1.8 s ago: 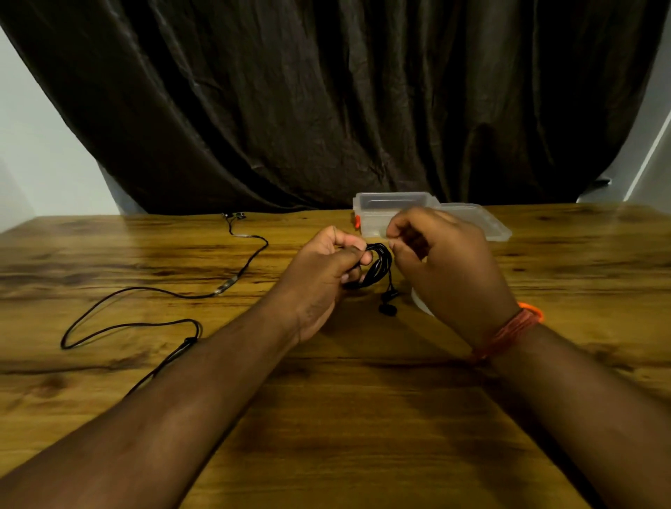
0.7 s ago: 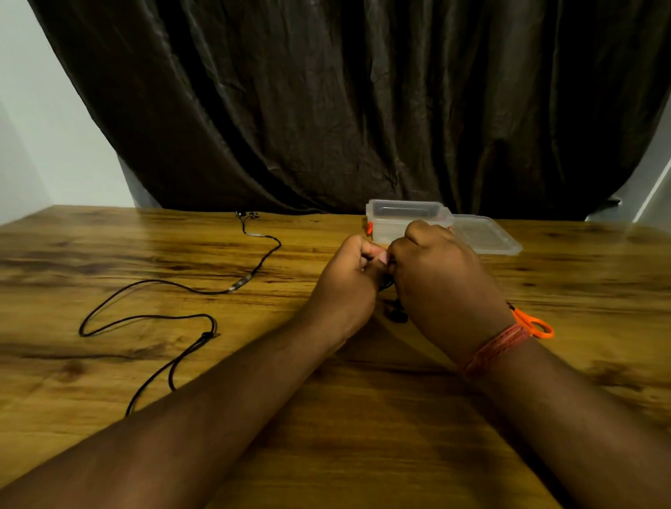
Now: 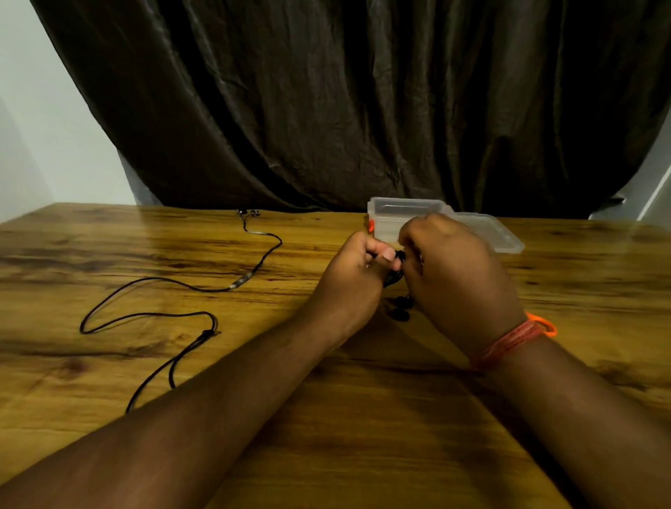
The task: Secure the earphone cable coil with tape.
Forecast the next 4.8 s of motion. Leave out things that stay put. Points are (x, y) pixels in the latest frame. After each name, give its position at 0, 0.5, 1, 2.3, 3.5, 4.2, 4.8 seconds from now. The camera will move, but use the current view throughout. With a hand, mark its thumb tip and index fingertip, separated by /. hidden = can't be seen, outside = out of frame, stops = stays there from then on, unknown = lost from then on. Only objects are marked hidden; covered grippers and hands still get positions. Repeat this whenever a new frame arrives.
coiled black earphones: (393, 272) (386, 272) (383, 272) (399, 255) (402, 273) (392, 261) (404, 272)
left hand: (391, 246)/(397, 254) (378, 247)/(385, 252) (376, 247)/(384, 242) (390, 238)/(402, 222) (396, 253)/(398, 257) (384, 245)/(387, 243) (393, 254)/(399, 253)
right hand: (410, 258)/(405, 249) (402, 278)/(388, 267) (400, 266)/(388, 257) (404, 251)/(399, 238) (407, 252)/(402, 248) (404, 244)/(401, 233) (394, 266)/(391, 272)

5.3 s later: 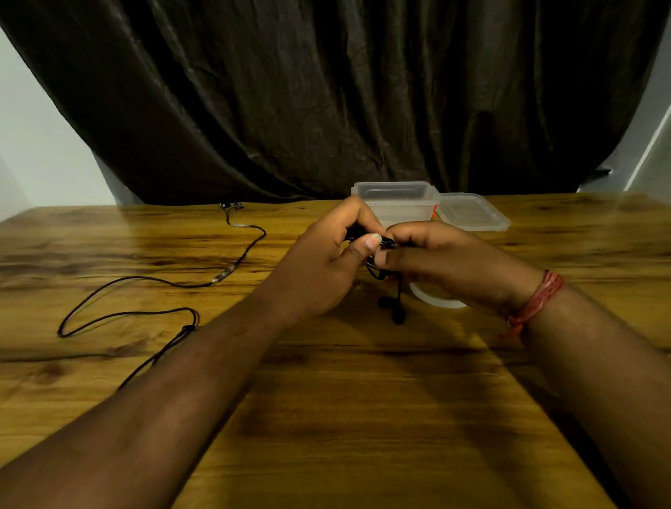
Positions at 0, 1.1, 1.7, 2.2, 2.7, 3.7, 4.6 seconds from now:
coiled black earphones: (380, 259) (380, 257) (388, 270) (395, 269) (394, 263) (383, 269) (384, 280)
left hand: (375, 236)/(382, 235) (369, 224)/(375, 225) (382, 234)/(387, 236) (388, 235)/(395, 239) (386, 233)/(394, 235) (381, 237)/(387, 241) (385, 246)/(379, 248)
right hand: (373, 258)/(375, 268) (377, 235)/(374, 229) (377, 246)/(386, 247) (383, 259)/(379, 260) (405, 233)/(380, 249) (394, 236)/(388, 224) (388, 244)/(386, 208)

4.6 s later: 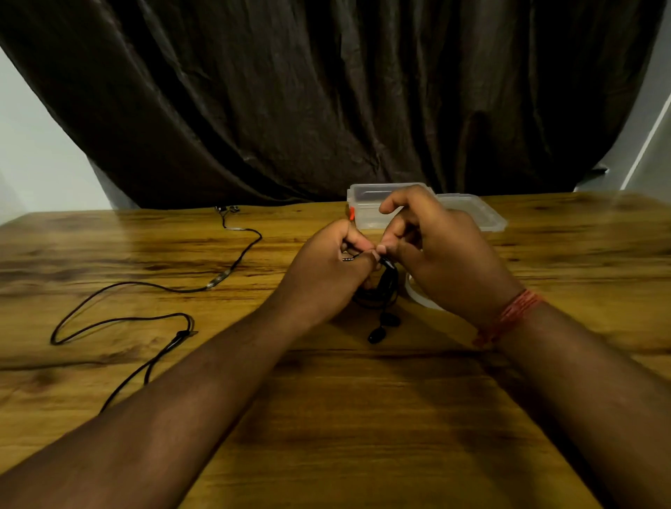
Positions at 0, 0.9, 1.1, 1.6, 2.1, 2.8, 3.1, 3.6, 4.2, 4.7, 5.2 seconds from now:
coiled black earphones: (379, 283) (354, 278) (351, 277) (354, 257) (371, 255) (375, 259) (377, 265) (379, 263) (376, 258) (380, 254) (383, 254)
left hand: (379, 249)/(373, 251) (350, 262)/(354, 253) (345, 261)/(350, 252) (351, 230)/(350, 228) (363, 235)/(361, 230) (370, 240)/(367, 229) (371, 243)/(361, 240) (371, 241)/(361, 243) (356, 227)/(372, 232) (361, 229)/(373, 240) (357, 228)/(364, 219)
right hand: (382, 247)/(379, 211) (373, 263)/(346, 238) (369, 265)/(345, 239) (372, 240)/(370, 216) (376, 238)/(375, 231) (380, 235)/(377, 236) (379, 238)/(375, 241) (377, 235)/(375, 238) (386, 232)/(374, 228) (374, 239)/(368, 225) (383, 234)/(377, 227)

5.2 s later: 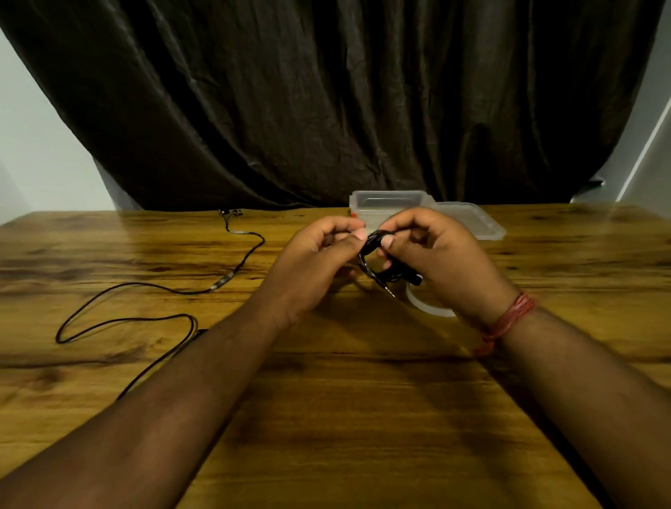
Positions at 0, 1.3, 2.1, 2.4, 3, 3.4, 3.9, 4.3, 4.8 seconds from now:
coiled black earphones: (386, 260) (379, 275) (372, 268) stops
left hand: (362, 234)/(368, 226) (371, 251)/(370, 254) (367, 248)/(362, 249) (368, 251)/(373, 250) (369, 257)/(368, 252) (370, 248)/(373, 252) (359, 237)/(371, 245) (360, 235)/(371, 249) (369, 242)/(372, 250)
right hand: (387, 240)/(380, 234) (379, 258)/(373, 250) (374, 257)/(375, 242) (379, 254)/(379, 248) (378, 250)/(378, 241) (379, 250)/(380, 241) (371, 258)/(372, 248) (369, 259)/(367, 248) (373, 251)/(375, 245)

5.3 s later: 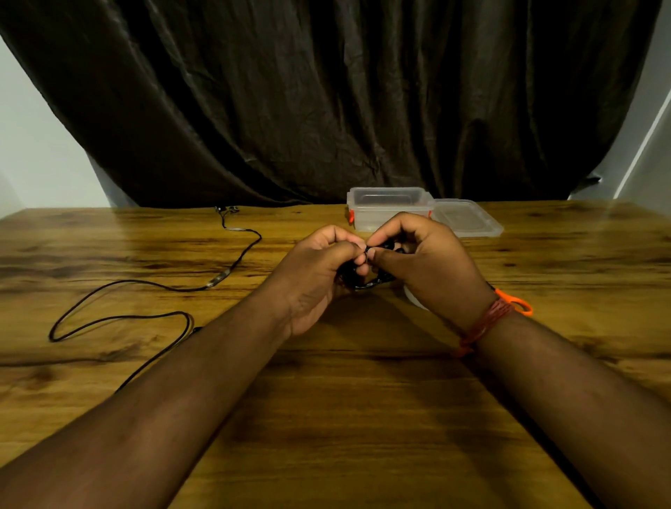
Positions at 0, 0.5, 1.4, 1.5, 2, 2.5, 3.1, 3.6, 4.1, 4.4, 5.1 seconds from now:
coiled black earphones: (367, 269) (369, 269) (367, 271) (365, 269) (346, 263) (356, 257) (339, 254) (339, 254) (338, 257) (339, 258) (323, 228)
white tape roll: (414, 295) (414, 295) (414, 295) (414, 295) (441, 291) (391, 270) (385, 265) (387, 266) (387, 268) (385, 267) (345, 277)
left hand: (363, 250)/(368, 244) (366, 243)/(370, 244) (359, 254)/(365, 243) (357, 252)/(366, 239) (337, 243)/(357, 241) (379, 271)/(364, 253) (361, 254)/(362, 254) (361, 252)/(361, 256) (362, 253)/(360, 262) (349, 240)/(352, 250) (324, 213)/(325, 225)
right hand: (371, 252)/(371, 244) (374, 250)/(375, 242) (402, 232)/(400, 222) (409, 231)/(405, 222) (422, 285)/(426, 285) (389, 283)/(384, 275) (388, 283)/(381, 274) (392, 277)/(388, 272) (396, 264)/(386, 264) (402, 265)/(387, 262) (366, 301)/(363, 291)

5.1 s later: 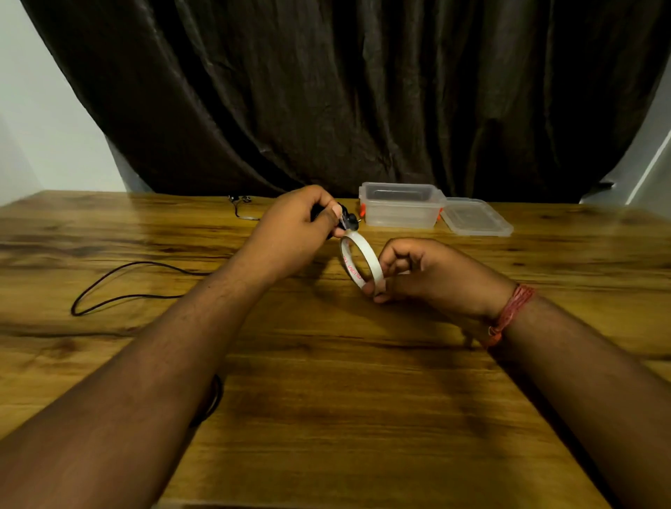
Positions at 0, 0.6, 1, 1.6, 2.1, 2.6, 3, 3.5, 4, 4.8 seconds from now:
coiled black earphones: (338, 218) (337, 208) (345, 209) (355, 214) (354, 212) (349, 210) (348, 210) (357, 213) (363, 215) (364, 215)
orange-handled scissors: (514, 300) (514, 300) (514, 300) (514, 300) (473, 291) (424, 276) (402, 252) (403, 254) (406, 249) (416, 255)
left hand: (339, 204)/(340, 215) (334, 188)/(335, 199) (338, 192)/(340, 200) (346, 194)/(349, 202) (343, 193)/(348, 202) (339, 192)/(344, 201) (340, 194)/(343, 204) (350, 197)/(353, 207) (355, 200)/(358, 209) (356, 200)/(357, 211)
right hand: (376, 291)/(374, 281) (364, 274)/(364, 281) (362, 292)/(356, 285) (523, 296)/(533, 297) (467, 297)/(485, 292) (430, 287)/(447, 285) (412, 279)/(416, 267) (416, 278)/(418, 261) (422, 273)/(422, 248) (435, 271)/(432, 256)

